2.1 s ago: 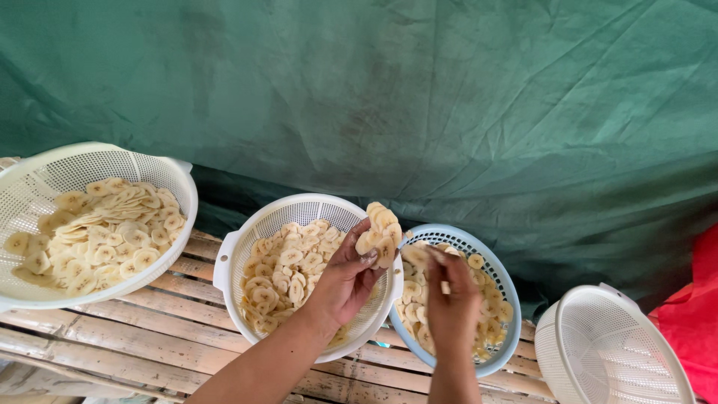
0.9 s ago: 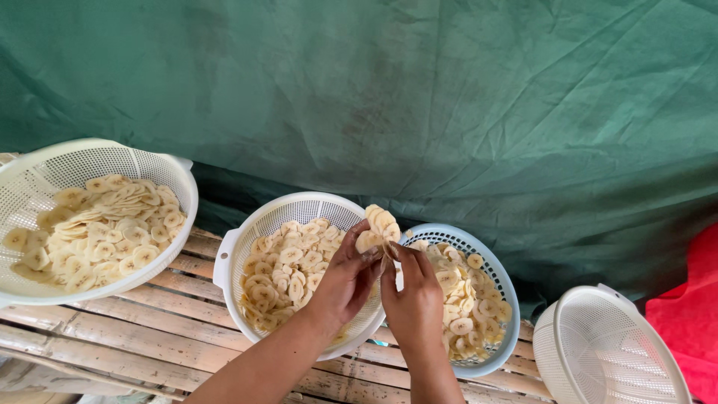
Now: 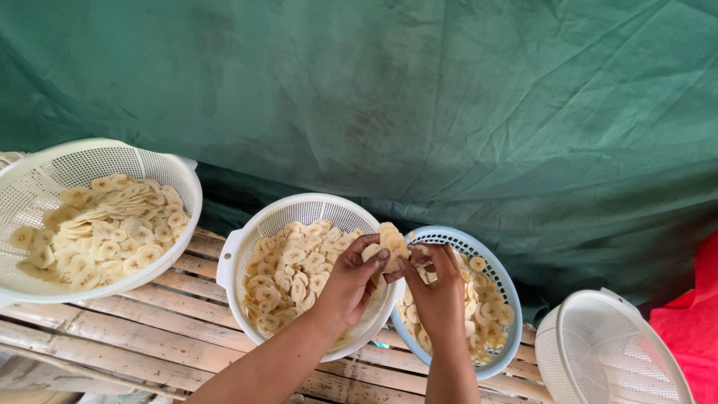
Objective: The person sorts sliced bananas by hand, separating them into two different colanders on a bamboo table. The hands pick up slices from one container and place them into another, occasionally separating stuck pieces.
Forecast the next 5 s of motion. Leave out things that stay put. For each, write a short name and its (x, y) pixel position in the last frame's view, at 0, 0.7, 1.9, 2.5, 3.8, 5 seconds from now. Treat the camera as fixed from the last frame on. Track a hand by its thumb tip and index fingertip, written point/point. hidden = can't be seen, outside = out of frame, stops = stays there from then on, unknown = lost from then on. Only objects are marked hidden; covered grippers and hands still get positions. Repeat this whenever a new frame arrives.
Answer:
clump of banana slices: (388, 246) (389, 250) (387, 260) (395, 271) (401, 274) (383, 259)
left hand: (384, 252)/(386, 241) (384, 256)/(387, 248) (381, 254)/(384, 256) (389, 266)/(394, 266) (401, 274)/(406, 273) (385, 255)/(384, 248)
right hand: (405, 263)/(413, 251) (446, 269)/(452, 265) (461, 277)/(463, 264) (406, 276)/(414, 256) (423, 276)/(427, 269) (395, 287)/(403, 280)

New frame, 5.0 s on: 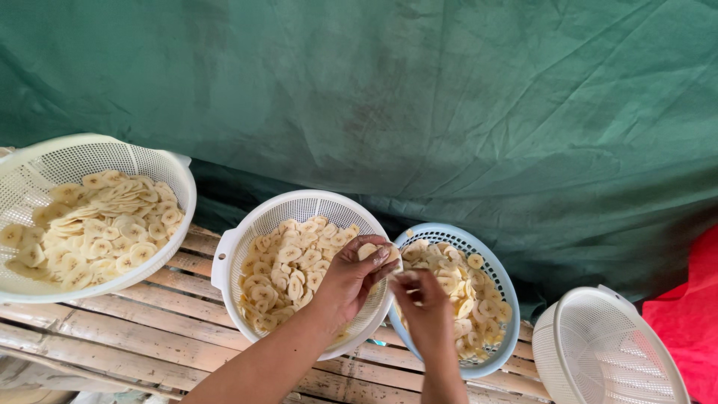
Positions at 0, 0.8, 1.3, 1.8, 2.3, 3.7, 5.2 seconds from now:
clump of banana slices: (381, 256) (390, 265) (389, 266) (389, 255) (397, 257) (400, 273) (403, 266)
left hand: (383, 252)/(382, 245) (389, 272)/(399, 255) (404, 273)/(406, 265) (373, 254)/(390, 234) (379, 257)/(399, 236) (388, 270)/(402, 249) (390, 276)/(398, 241)
right hand: (393, 284)/(401, 276) (411, 274)/(414, 259) (418, 275)/(423, 260) (459, 277)/(468, 271) (409, 270)/(409, 256) (437, 273)/(436, 258) (410, 268)/(411, 255)

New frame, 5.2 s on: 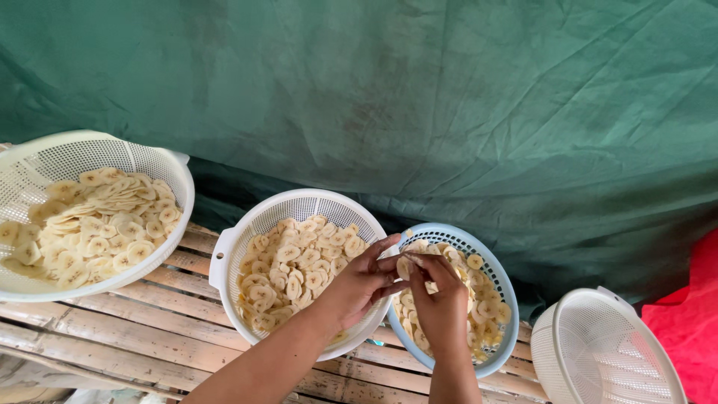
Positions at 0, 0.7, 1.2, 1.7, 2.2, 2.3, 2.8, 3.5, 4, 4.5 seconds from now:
clump of banana slices: hidden hidden hidden hidden hidden hidden hidden hidden (298, 233) (371, 250)
left hand: (391, 277)/(399, 241) (396, 269)/(398, 231) (382, 253)/(388, 231) (382, 259)/(393, 238) (391, 261)/(393, 237) (389, 260)/(392, 235) (405, 270)/(408, 249) (261, 296)/(282, 254) (290, 252)/(304, 226) (377, 260)/(379, 234)
right hand: (411, 268)/(412, 256) (398, 264)/(410, 260) (451, 267)/(456, 258) (402, 273)/(404, 255) (409, 263)/(409, 253) (420, 259)/(419, 251) (422, 277)/(426, 264) (466, 267)/(465, 265) (454, 267)/(454, 264) (398, 247)/(401, 239)

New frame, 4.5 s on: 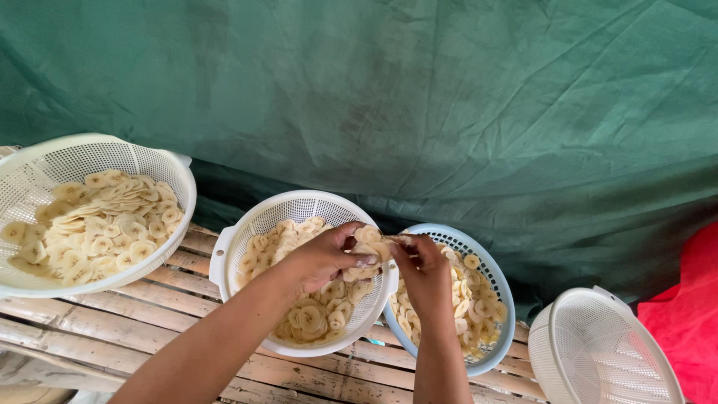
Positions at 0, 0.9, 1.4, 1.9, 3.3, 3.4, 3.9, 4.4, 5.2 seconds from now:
clump of banana slices: (367, 251) (389, 232) (392, 237) (401, 241) (402, 236) (401, 237) (404, 245) (403, 246) (398, 246)
left hand: (372, 261)/(375, 236) (381, 251)/(387, 213) (379, 261)/(390, 217) (392, 272)/(399, 220) (391, 269)/(396, 219) (389, 269)/(396, 220) (389, 269)/(401, 222) (390, 264)/(397, 222) (394, 259)/(390, 221)
right hand: (393, 248)/(396, 241) (455, 261)/(455, 251) (465, 269)/(459, 259) (413, 259)/(419, 243) (411, 258)/(419, 241) (409, 259)/(418, 245) (410, 264)/(419, 248) (412, 266)/(422, 260) (416, 264)/(425, 256)

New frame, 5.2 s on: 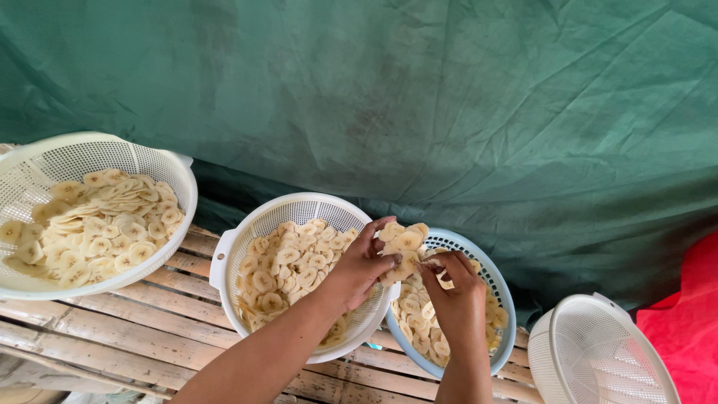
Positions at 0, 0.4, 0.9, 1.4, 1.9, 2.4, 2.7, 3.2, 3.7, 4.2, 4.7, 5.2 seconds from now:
clump of banana slices: (402, 248) (393, 244) (397, 243) (396, 236) (394, 236) (391, 232) (393, 233) (393, 239) (394, 236) (386, 231) (390, 233) (400, 239)
left hand: (397, 261)/(394, 222) (392, 254)/(386, 222) (391, 250)/(390, 221) (386, 249)/(387, 216) (385, 248)/(385, 214) (380, 246)/(380, 211) (379, 241)/(383, 213) (380, 246)/(384, 217) (381, 260)/(382, 214) (374, 255)/(376, 209) (375, 260)/(380, 211) (385, 263)/(389, 217)
right hand: (420, 267)/(428, 259) (445, 274)/(448, 266) (432, 263)/(434, 254) (399, 271)/(404, 256) (455, 260)/(457, 253) (405, 269)/(413, 265) (420, 265)/(429, 252) (398, 270)/(407, 263) (407, 261)/(419, 247) (440, 267)/(440, 264) (406, 274)/(415, 265) (402, 263)/(409, 251)

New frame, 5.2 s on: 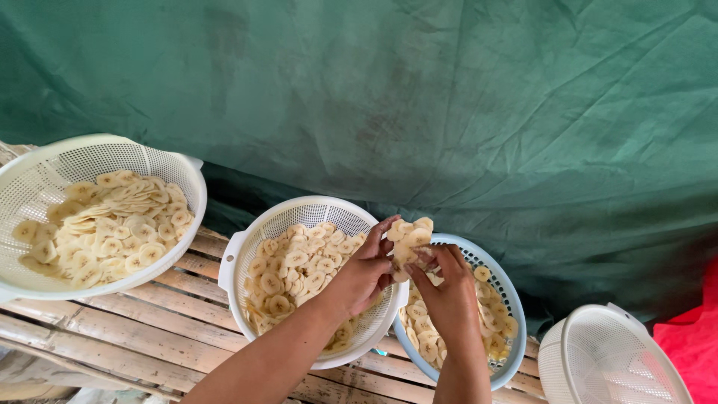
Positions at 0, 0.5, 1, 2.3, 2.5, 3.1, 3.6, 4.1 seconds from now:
left hand: (394, 266)/(399, 220) (392, 270)/(399, 218) (387, 262)/(390, 213) (394, 272)/(398, 215) (394, 274)/(400, 218) (389, 270)/(391, 211) (396, 256)/(397, 213) (398, 245)/(402, 223)
right hand: (411, 267)/(418, 255) (413, 263)/(424, 255) (444, 276)/(451, 272) (419, 264)/(425, 244) (410, 264)/(417, 251) (463, 282)/(468, 273) (414, 267)/(424, 262) (461, 266)/(467, 251)

